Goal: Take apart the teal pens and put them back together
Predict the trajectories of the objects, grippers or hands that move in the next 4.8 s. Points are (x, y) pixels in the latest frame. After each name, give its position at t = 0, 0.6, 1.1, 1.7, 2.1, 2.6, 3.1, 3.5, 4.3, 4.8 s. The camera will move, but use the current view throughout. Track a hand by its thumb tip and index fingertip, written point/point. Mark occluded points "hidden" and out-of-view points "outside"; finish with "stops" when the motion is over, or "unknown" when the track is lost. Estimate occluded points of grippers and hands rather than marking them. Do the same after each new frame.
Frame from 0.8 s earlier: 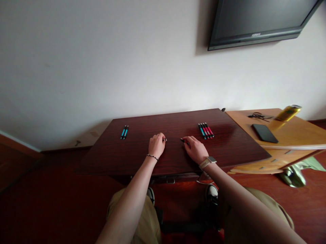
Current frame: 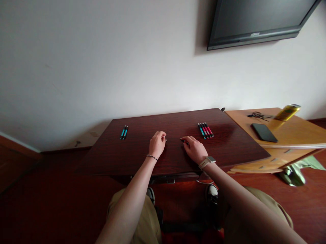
small white pen click mechanism: (166, 139) hidden hidden hidden (169, 136) (173, 139) (175, 139) (176, 137) stops
left hand: (163, 138)/(166, 136) (165, 139)/(167, 139) (165, 139)/(167, 139) (166, 139)/(168, 137) (170, 135)/(167, 134) (173, 138)/(170, 137) (174, 139)/(172, 138) (174, 137)/(172, 138) (174, 138)/(174, 136) (176, 139)/(175, 136)
right hand: (185, 143)/(182, 140) (185, 143)/(182, 140) (185, 143)/(182, 140) (186, 144)/(182, 140) (183, 143)/(181, 141) (175, 144)/(176, 140) (177, 142)/(178, 141) (181, 139)/(179, 136) stops

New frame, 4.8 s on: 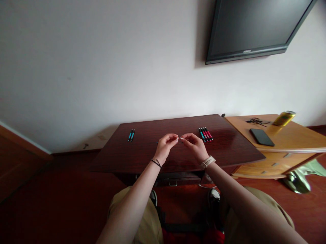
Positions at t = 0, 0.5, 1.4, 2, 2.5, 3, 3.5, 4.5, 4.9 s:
teal pen barrel: hidden hidden hidden hidden (161, 144) (161, 144) (163, 144) (166, 147) (167, 147)
small white pen click mechanism: (180, 138) (180, 139) (180, 139) (179, 140) (188, 133) (192, 134) (190, 136) (187, 138) (185, 139)
left hand: (179, 140)/(178, 137) (179, 140)/(178, 139) (179, 141)/(178, 139) (179, 142)/(178, 139) (160, 135)/(160, 132) (158, 149)/(157, 147) (161, 148)/(159, 149) (162, 150)/(162, 149) (164, 150)/(163, 150)
right hand: (183, 140)/(183, 138) (182, 140)/(181, 140) (181, 140)/(181, 140) (181, 141)/(181, 140) (189, 136)/(189, 133) (193, 135)/(193, 134) (191, 137)/(192, 136) (189, 139)/(190, 138) (187, 141)/(189, 139)

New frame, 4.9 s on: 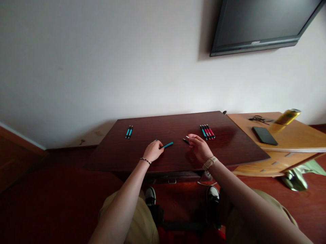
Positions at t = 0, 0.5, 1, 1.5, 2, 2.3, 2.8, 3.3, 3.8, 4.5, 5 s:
teal pen barrel: (167, 145) (174, 143) (176, 144) (175, 144) (175, 142) (173, 143) (172, 144) (171, 144) (173, 144) (176, 144) (179, 144)
black pen grip with tip and refill: (186, 142) (186, 142) (186, 142) (186, 142) (186, 142) (186, 142) (186, 142) (186, 142) (186, 142) (184, 133) (188, 127)
left hand: (163, 148)/(163, 148) (168, 146)/(168, 145) (169, 146)/(170, 145) (169, 146)/(169, 145) (169, 147)/(169, 145) (170, 147)/(169, 146) (170, 148)/(170, 147) (170, 147)/(170, 146) (171, 148)/(171, 146) (174, 148)/(173, 146) (177, 149)/(176, 146)
right hand: (189, 139)/(190, 137) (186, 141)/(187, 138) (184, 142)/(185, 139) (183, 142)/(185, 139) (183, 142)/(185, 137) (181, 143)/(182, 137) (183, 144)/(181, 138) (192, 146)/(189, 140) (192, 145)/(190, 141) (185, 139)/(184, 138) (188, 134)/(187, 131)

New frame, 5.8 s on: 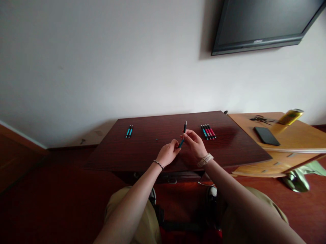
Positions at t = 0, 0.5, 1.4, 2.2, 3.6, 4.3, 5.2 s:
teal pen barrel: (181, 144) (181, 142) (181, 143) (181, 142) (181, 142) (182, 141) (180, 136)
black pen grip with tip and refill: (185, 128) (185, 130) (184, 131) (185, 131) (193, 129) (195, 129) (195, 132)
left hand: (180, 149)/(179, 147) (180, 149)/(179, 147) (180, 148)/(179, 146) (180, 148)/(179, 146) (178, 147)/(178, 145) (178, 146)/(178, 144) (175, 139)/(175, 136)
right hand: (185, 135)/(184, 133) (184, 136)/(184, 134) (184, 136)/(183, 136) (184, 135)/(183, 134) (192, 131)/(190, 131) (193, 131)/(192, 131) (192, 132)/(194, 133)

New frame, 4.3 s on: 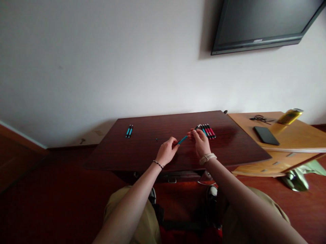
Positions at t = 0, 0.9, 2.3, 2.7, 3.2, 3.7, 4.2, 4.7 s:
teal pen barrel: (182, 140) (180, 136) (178, 135) (179, 136) (178, 135) stops
black pen grip with tip and refill: (195, 129) (195, 132) (196, 133) (194, 134) (194, 133) (192, 134) stops
left hand: (178, 145)/(178, 144) (175, 139)/(175, 136) (169, 135)/(169, 136) (171, 136)/(171, 137) (168, 134)/(169, 136) stops
right hand: (193, 130)/(192, 130) (192, 131)/(194, 132) (189, 133)/(191, 132) (188, 135)/(189, 133) (189, 134)/(190, 133) (192, 132)/(189, 132) (190, 133)/(191, 134) (189, 134)/(190, 134)

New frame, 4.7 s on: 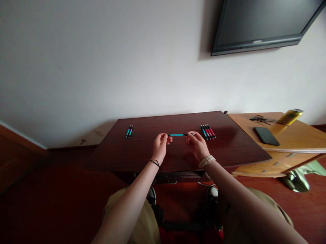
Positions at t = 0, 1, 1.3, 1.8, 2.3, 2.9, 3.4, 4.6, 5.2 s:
black pen grip with tip and refill: (190, 134) (189, 137) (188, 138) (188, 140) (186, 141) (186, 142) (185, 142) stops
right hand: (189, 134)/(190, 134) (188, 137)/(187, 137) (187, 140)/(187, 138) (186, 141)/(186, 139) (185, 142)/(185, 140) (183, 144)/(184, 143) (183, 142)/(183, 143) (184, 141)/(184, 143) (185, 140)/(184, 142)

